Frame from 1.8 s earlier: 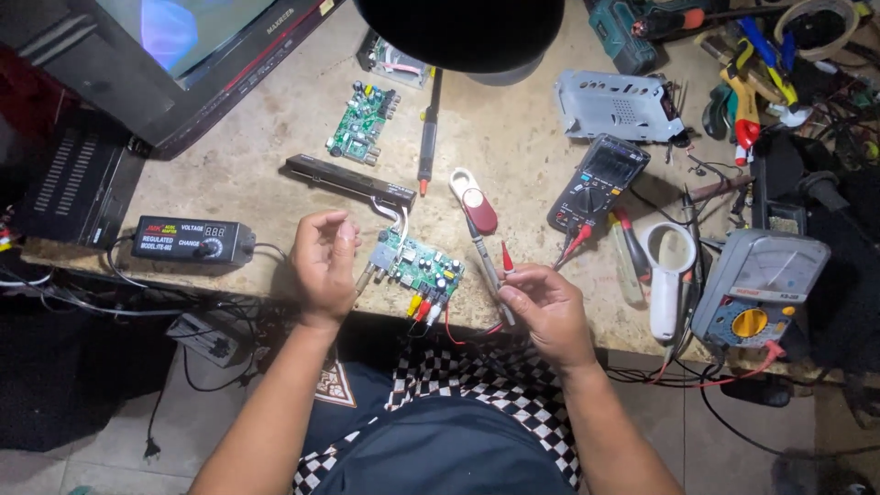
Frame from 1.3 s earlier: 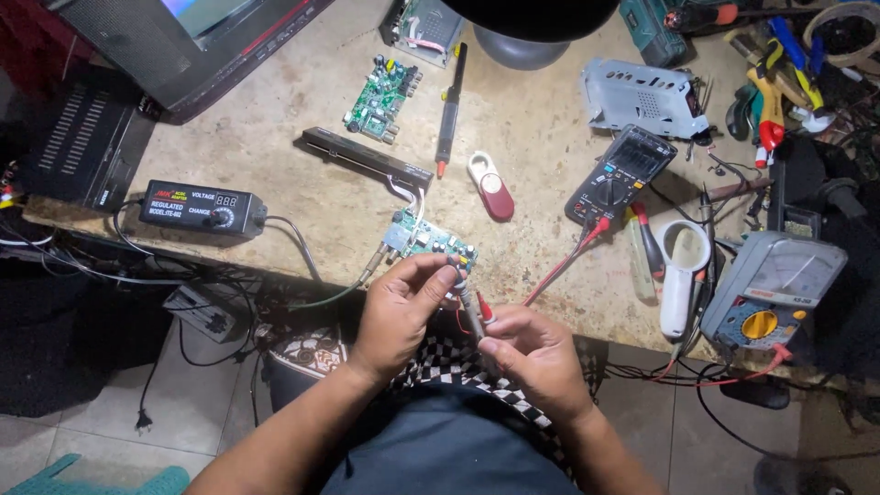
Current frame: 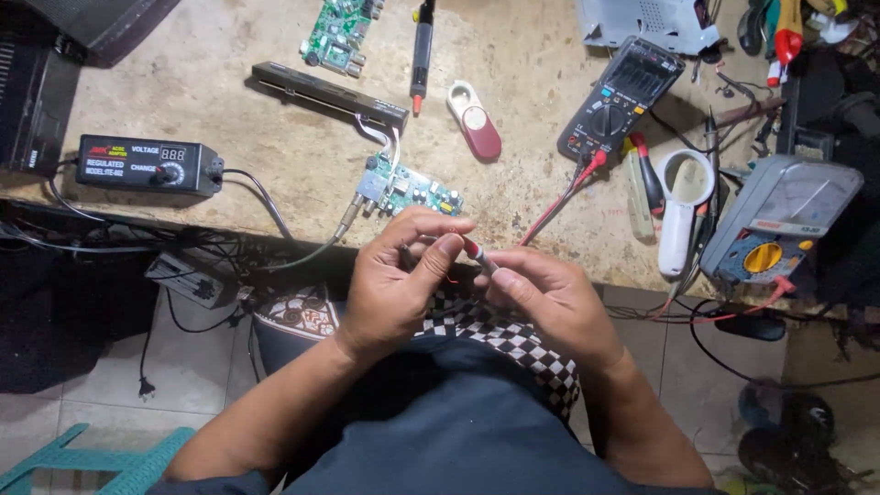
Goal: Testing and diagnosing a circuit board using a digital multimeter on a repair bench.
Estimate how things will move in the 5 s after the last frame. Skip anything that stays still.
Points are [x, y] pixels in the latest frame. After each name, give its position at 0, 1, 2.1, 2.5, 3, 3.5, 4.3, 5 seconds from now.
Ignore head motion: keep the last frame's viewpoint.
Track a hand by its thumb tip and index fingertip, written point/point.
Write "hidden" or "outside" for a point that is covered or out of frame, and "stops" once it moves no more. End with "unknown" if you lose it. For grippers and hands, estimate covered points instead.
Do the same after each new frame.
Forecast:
red-tipped grey multimeter probe: [485, 263] [642, 247] [488, 336] [537, 249] [615, 224] [549, 201] [550, 209] [540, 226]
black-tipped grey multimeter probe: hidden [397, 279] [402, 321] [294, 299] [316, 267] [355, 271] [354, 277] [393, 248]
left hand: [457, 234]/[467, 217] [301, 199]/[350, 214] [380, 300]/[380, 254] [333, 253]/[334, 211] [354, 240]/[349, 226] [386, 243]/[377, 229] [381, 248]/[375, 238] [458, 228]/[415, 267]
right hand: [498, 277]/[480, 260] [631, 280]/[613, 260] [461, 380]/[457, 338] [532, 320]/[539, 295] [625, 245]/[604, 214] [544, 187]/[526, 177] [513, 195]/[513, 179] [512, 231]/[509, 217]

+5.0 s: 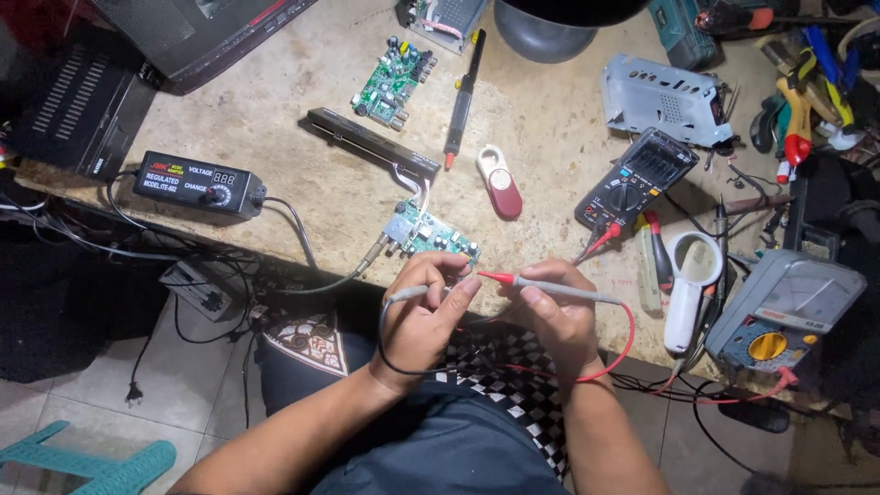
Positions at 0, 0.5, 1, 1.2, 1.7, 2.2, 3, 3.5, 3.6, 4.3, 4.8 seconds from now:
red-tipped grey multimeter probe: [551, 287] [557, 294] [553, 314] [555, 312] [557, 312] [557, 296] [561, 270] [565, 267] [565, 268] [562, 274] [533, 190]
black-tipped grey multimeter probe: [411, 292] [437, 290] [491, 295] [490, 282] [477, 277] [349, 302] [337, 296] [366, 307] stops
left hand: [474, 281]/[429, 312] [497, 287]/[450, 315] [534, 290]/[487, 308] [535, 286]/[487, 305] [533, 288]/[478, 302] [380, 244]/[408, 261] [366, 273]/[369, 256] [401, 284]/[394, 274] [405, 289]/[398, 277] [398, 296]/[392, 282] [398, 292]/[393, 280]
right hand: [524, 289]/[523, 275] [530, 300]/[522, 286] [516, 315]/[503, 294] [522, 314]/[515, 291] [524, 314]/[512, 293] [542, 284]/[517, 284] [533, 262]/[537, 244] [540, 259]/[537, 240] [539, 261]/[535, 243] [529, 269]/[529, 248] [486, 198]/[483, 192]

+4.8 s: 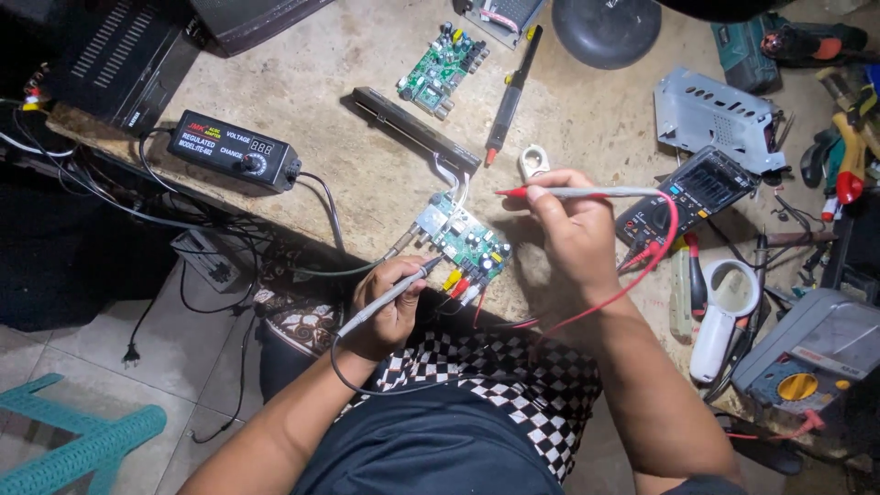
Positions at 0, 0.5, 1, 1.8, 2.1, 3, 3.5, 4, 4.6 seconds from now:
red-tipped grey multimeter probe: [577, 193] [550, 198] [552, 196] [550, 195] [545, 199] [535, 206] [533, 206] [532, 207] [543, 202]
small red and white pocket magnifier: [538, 173] [545, 168] [556, 175] stops
right hand: [527, 195]/[523, 189] [508, 196]/[505, 190] [509, 192]/[506, 182] [507, 195]/[503, 188] [497, 202]/[496, 190] [493, 214]/[487, 204] [490, 213]/[486, 204] [488, 214]/[484, 204] [494, 209]/[488, 201]

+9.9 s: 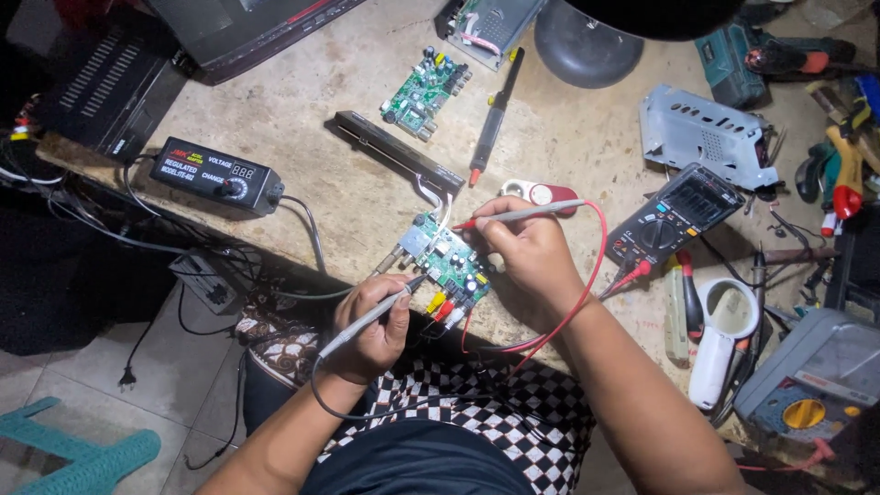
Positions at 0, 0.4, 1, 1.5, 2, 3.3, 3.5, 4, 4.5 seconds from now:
red-tipped grey multimeter probe: [518, 214] [511, 193] [510, 197] stops
right hand: [475, 226]/[469, 219] [472, 210]/[466, 210] [468, 215]/[463, 211] [464, 211]/[458, 203] [466, 218]/[459, 215] [474, 222]/[467, 220] [474, 222]/[467, 220] [474, 222]/[467, 220] [472, 215]/[466, 212]

